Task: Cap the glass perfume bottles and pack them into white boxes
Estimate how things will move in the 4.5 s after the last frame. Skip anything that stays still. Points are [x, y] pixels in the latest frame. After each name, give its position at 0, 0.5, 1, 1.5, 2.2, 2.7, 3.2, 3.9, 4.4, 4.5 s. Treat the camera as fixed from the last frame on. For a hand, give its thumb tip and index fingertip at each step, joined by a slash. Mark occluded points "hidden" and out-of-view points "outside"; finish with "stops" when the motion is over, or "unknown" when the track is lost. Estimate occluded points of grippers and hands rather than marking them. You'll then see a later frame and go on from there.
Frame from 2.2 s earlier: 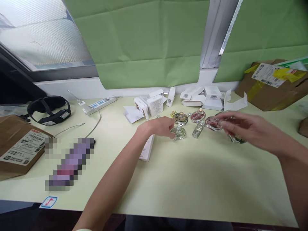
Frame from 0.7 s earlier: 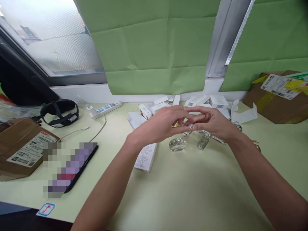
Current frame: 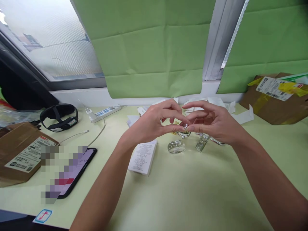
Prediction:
silver bottle cap: hidden hidden hidden hidden hidden hidden [162, 132] [164, 129] [171, 129] [174, 130]
gold bottle cap: [185, 125] [173, 133] [174, 133] [172, 134] [171, 130] [165, 126] [160, 123] hidden hidden hidden
left hand: [188, 130]/[191, 126] [181, 141]/[179, 139] [179, 142]/[177, 140] [179, 143]/[175, 140] [177, 137]/[178, 140] [174, 135]/[176, 141] [166, 126]/[167, 126] [163, 132]/[163, 131] [172, 132]/[172, 129] [173, 133]/[175, 131]
right hand: [189, 130]/[183, 108] [184, 150]/[180, 143] [184, 151]/[180, 137] [193, 153]/[178, 140] [204, 144]/[177, 143] [202, 143]/[177, 143] [195, 133]/[180, 129] [198, 125]/[189, 115] [195, 127]/[188, 119] [195, 127]/[187, 119]

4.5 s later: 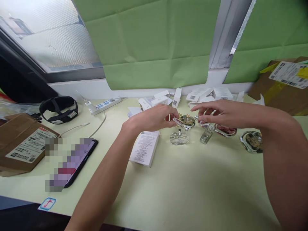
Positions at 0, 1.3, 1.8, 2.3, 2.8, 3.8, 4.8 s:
clear glass perfume bottle: [180, 139] [180, 139] [180, 139] [180, 139] [179, 139] [194, 105] [174, 112]
silver bottle cap: [177, 121] [181, 124] [181, 126] [182, 128] [190, 119] [215, 91] [188, 99]
white perfume box with printed text: [144, 149] [144, 149] [144, 149] [144, 149] [144, 149] [173, 129] [178, 135]
left hand: [176, 124]/[178, 122] [183, 127]/[183, 130] [182, 129]/[182, 130] [180, 131]/[180, 132] [162, 130]/[161, 126] [179, 124]/[178, 125] [178, 130]/[179, 126]
right hand: [200, 117]/[192, 109] [185, 127]/[182, 128] [180, 126]/[182, 130] [180, 131]/[178, 130] [183, 138]/[175, 126] [205, 111]/[204, 104] [179, 112]/[192, 113]

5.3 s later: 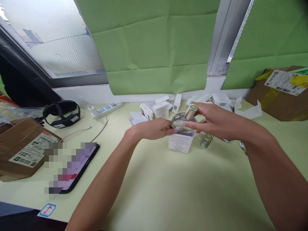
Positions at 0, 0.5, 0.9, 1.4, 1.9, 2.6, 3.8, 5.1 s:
clear glass perfume bottle: [182, 123] [182, 128] [182, 128] [181, 129] [179, 130] [178, 136] [183, 138] [182, 139]
silver bottle cap: [191, 112] [188, 119] [184, 119] [182, 123] [181, 124] [181, 133] [183, 137] [183, 137]
left hand: [178, 132]/[168, 137] [172, 132]/[169, 131] [176, 137]/[174, 132] [179, 136]/[176, 132] [178, 138]/[176, 134] [177, 140]/[175, 137] [175, 134]/[184, 127] [182, 133]/[185, 132]
right hand: [187, 124]/[196, 123] [184, 129]/[195, 128] [183, 130]/[196, 129] [182, 133]/[194, 132] [182, 128]/[186, 130] [186, 138]/[191, 138] [200, 133]/[194, 125] unknown

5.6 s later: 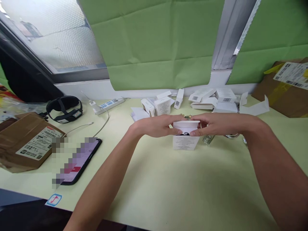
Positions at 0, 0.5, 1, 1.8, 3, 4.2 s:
right hand: [195, 136]/[191, 131] [194, 129]/[189, 128] [192, 133]/[185, 130] [192, 135]/[185, 129] [193, 134]/[186, 128] [193, 132]/[187, 127]

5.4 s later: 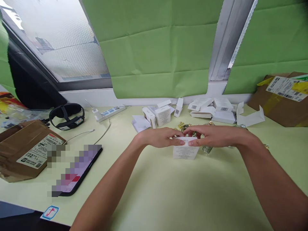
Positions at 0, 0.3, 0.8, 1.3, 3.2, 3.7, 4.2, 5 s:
white perfume box with printed text: [186, 150] [185, 149] [184, 147] [166, 111] [166, 116] [166, 116] [164, 115] [161, 115]
white box with rose picture: [201, 114] [201, 114] [201, 114] [201, 114] [201, 114] [205, 106] [199, 102] [188, 95]
left hand: [187, 143]/[186, 144] [186, 143]/[188, 141] [182, 142]/[185, 136] [165, 109]/[164, 103] [166, 114]/[168, 108] [168, 112]/[171, 105] [166, 110]/[169, 104] [166, 106]/[166, 98]
right hand: [191, 144]/[183, 136] [189, 144]/[183, 134] [214, 119]/[207, 109] [215, 113]/[210, 107] [205, 106]/[205, 103] [212, 99]/[218, 88] unknown

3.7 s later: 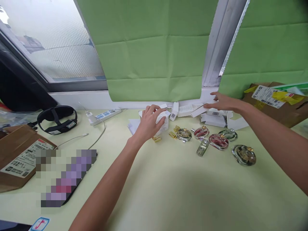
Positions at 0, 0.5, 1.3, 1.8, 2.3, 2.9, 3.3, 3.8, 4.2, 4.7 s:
white perfume box with printed text: [163, 122] [161, 121] [158, 122] [160, 130] [160, 130] [160, 130] [160, 130] [160, 130] hidden hidden
white box with rose picture: [199, 111] [193, 107] [183, 101] [183, 131] [179, 117] [174, 114] [173, 118] [176, 108] [183, 100] [184, 98]
left hand: [165, 118]/[167, 111] [163, 116]/[165, 110] [163, 113]/[163, 104] [176, 130]/[178, 118] [169, 118]/[171, 108] [170, 114]/[168, 107] [166, 111]/[163, 107] [166, 107]/[160, 95] [186, 130]/[187, 106] [187, 129]/[190, 108]

